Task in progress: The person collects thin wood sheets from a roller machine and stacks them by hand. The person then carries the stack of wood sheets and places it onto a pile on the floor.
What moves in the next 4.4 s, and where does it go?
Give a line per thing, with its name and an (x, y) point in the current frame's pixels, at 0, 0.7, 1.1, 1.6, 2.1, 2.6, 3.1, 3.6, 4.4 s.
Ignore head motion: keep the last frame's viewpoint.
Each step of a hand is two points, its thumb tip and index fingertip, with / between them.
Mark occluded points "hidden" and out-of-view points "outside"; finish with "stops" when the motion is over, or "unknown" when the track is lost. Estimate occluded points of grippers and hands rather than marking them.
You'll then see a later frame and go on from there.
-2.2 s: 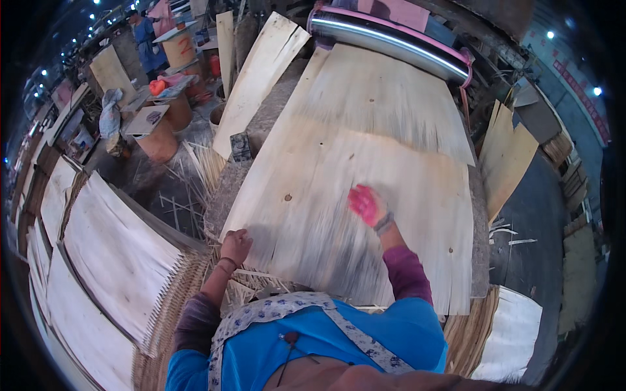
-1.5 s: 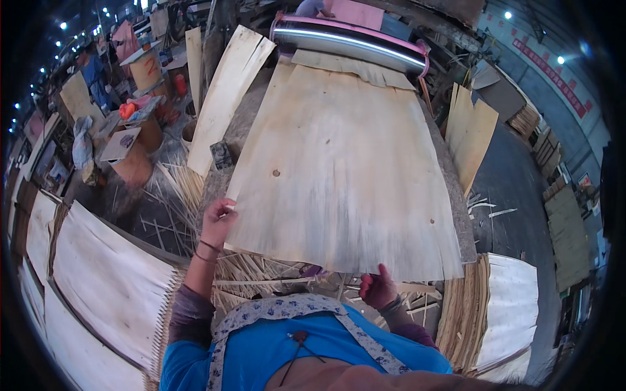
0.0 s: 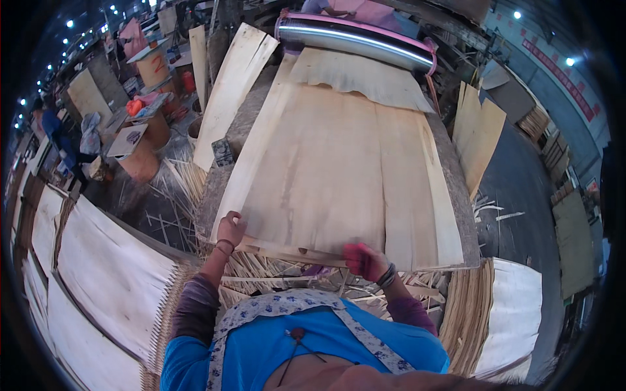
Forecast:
narrow veneer strip: (403, 176) (393, 155) (381, 124) (368, 90) (345, 59) (345, 59) hidden hidden hidden
light brown veneer sheet: (323, 171) (323, 171) (323, 171) (323, 171) (334, 148) (323, 151) (340, 115) (338, 94) (338, 94)
pale veneer sheet with two knot holes: hidden hidden hidden hidden hidden hidden (331, 223) (331, 223) (336, 151)
left hand: (244, 225)/(238, 217) (239, 232)/(238, 230) (237, 235)/(236, 233) (234, 236)/(233, 234) (253, 219)/(260, 203) (222, 220)/(229, 210) (219, 224)/(223, 218) (230, 222)/(227, 216) (247, 204)/(248, 197)
right hand: (364, 243)/(349, 248) (389, 257)/(404, 244) (387, 204)/(388, 197) (344, 141)/(348, 135) (339, 258)/(325, 273) (356, 249)/(341, 253) (355, 178)/(350, 180) (351, 163)/(344, 164) (354, 255)/(334, 269)

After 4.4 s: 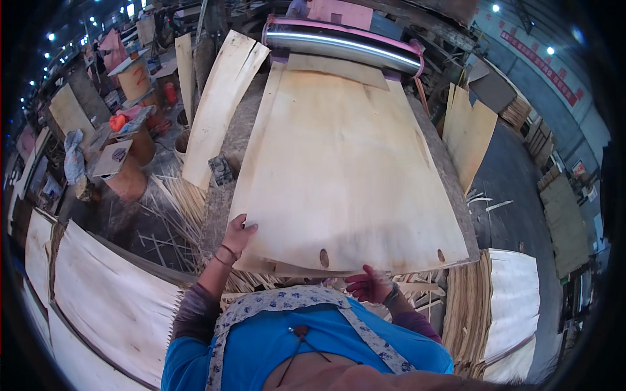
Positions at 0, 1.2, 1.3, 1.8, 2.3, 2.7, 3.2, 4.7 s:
pale veneer sheet with two knot holes: (344, 166) (358, 129) (361, 125) (378, 118) (371, 104) (364, 82) (364, 82) hidden
tan veneer sheet with small knots: hidden (352, 237) (352, 237) (352, 237) (352, 237) (352, 237) (358, 173) (356, 145)
left hand: (257, 226)/(257, 219) (237, 250)/(237, 245) (235, 253)/(236, 249) (247, 246)/(249, 241) (247, 242)/(249, 238) (249, 246)/(246, 241) (275, 228)/(272, 222) (236, 237)/(238, 234)
right hand: (368, 266)/(350, 281) (371, 193)/(364, 194) (371, 191)/(363, 194) (370, 193)/(363, 196) (360, 161)/(352, 167) (358, 190)/(349, 191) (367, 264)/(351, 280) (373, 223)/(368, 225)

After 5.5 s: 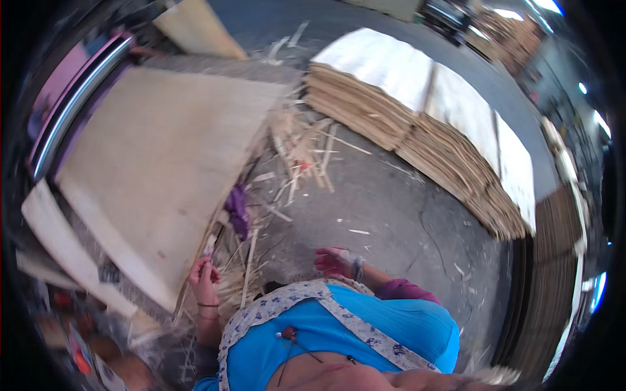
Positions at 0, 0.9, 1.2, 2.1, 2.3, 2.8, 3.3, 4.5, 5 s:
thin green binding strap: hidden hidden hidden (494, 173) (491, 176) (501, 192) (499, 227) (518, 181) (507, 179)
left hand: (207, 263)/(209, 260) (459, 219)/(459, 220) (470, 184)/(469, 186) (476, 139)/(474, 140) (481, 142)/(480, 143) (485, 142)/(484, 144) (485, 138)/(484, 140) (494, 148)/(493, 150) (494, 151)/(493, 153)
right hand: (327, 249)/(319, 252) (465, 264)/(457, 261) (477, 245)/(470, 244) (499, 172)/(495, 177) (498, 172)/(495, 176) (498, 208)/(496, 209) (497, 242)/(493, 245) (504, 252)/(504, 257) (498, 198)/(501, 199)

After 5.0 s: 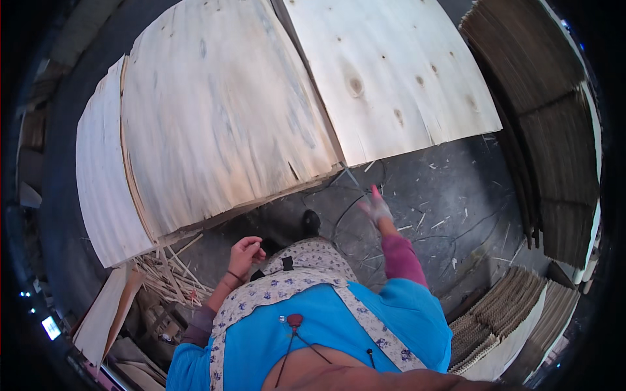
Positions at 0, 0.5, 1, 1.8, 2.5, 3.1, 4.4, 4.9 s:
thin green binding strap: (354, 180) (368, 231) (377, 190) hidden hidden hidden hidden hidden
bundle of veneer sheets: (220, 112) (220, 112) (220, 112) (214, 108) (189, 108) (208, 106) (198, 166) (184, 184)
left hand: (258, 244)/(261, 241) (249, 254)/(253, 251) (253, 240)/(256, 237) (234, 230)/(237, 227) (194, 210)/(225, 200) (214, 202)/(218, 199) (230, 250)/(218, 239) (229, 274)/(219, 270)
right hand: (363, 205)/(376, 186) (386, 248)/(385, 254) (334, 197)/(335, 191) (326, 164)/(326, 173) (217, 187)/(231, 169) (300, 183)/(309, 181) (196, 223)/(202, 197) (186, 242)/(176, 229)

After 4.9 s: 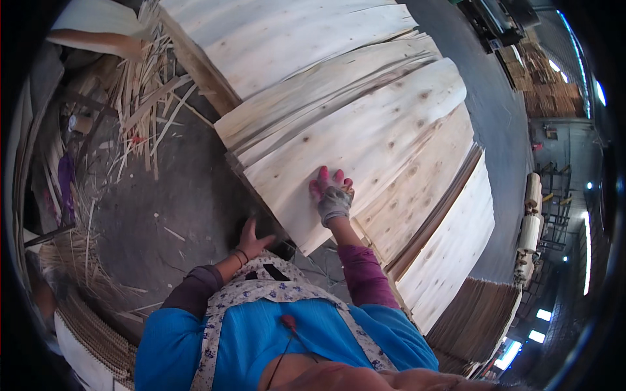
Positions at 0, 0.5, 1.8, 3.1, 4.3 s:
bundle of veneer sheets: (337, 142) (339, 141) (350, 168) (386, 97) (84, 73)
left hand: (273, 235)/(260, 215) (260, 188)/(243, 187) (270, 218)/(287, 218) (213, 235)/(225, 220) (122, 339)/(110, 316)
right hand: (317, 186)/(327, 169) (319, 188)/(333, 171) (352, 251)/(347, 245) (411, 169)/(396, 162) (162, 43)/(145, 50)

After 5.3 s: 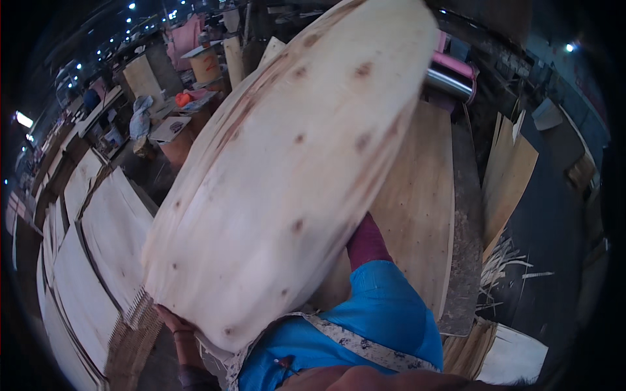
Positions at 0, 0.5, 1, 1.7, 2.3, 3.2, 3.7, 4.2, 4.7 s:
bundle of veneer sheets: (289, 171) (282, 167) (257, 172) (305, 150) (322, 161) (299, 161) (306, 157) (314, 158) (315, 153)
left hand: (156, 304)/(166, 293) (195, 254)/(205, 254) (202, 218)/(211, 221) (313, 244)/(290, 192) (214, 172)/(213, 176) (226, 245)/(234, 243) (237, 237)/(246, 242) (214, 222)/(227, 228) (213, 212)/(221, 215)
right hand: (374, 178)/(364, 173) (348, 160)/(341, 160) (331, 213)/(330, 211) (311, 295)/(315, 280) (349, 298)/(333, 297) (373, 291)/(354, 307) (402, 278)/(377, 294) (369, 276)/(351, 276) (422, 289)/(416, 291)

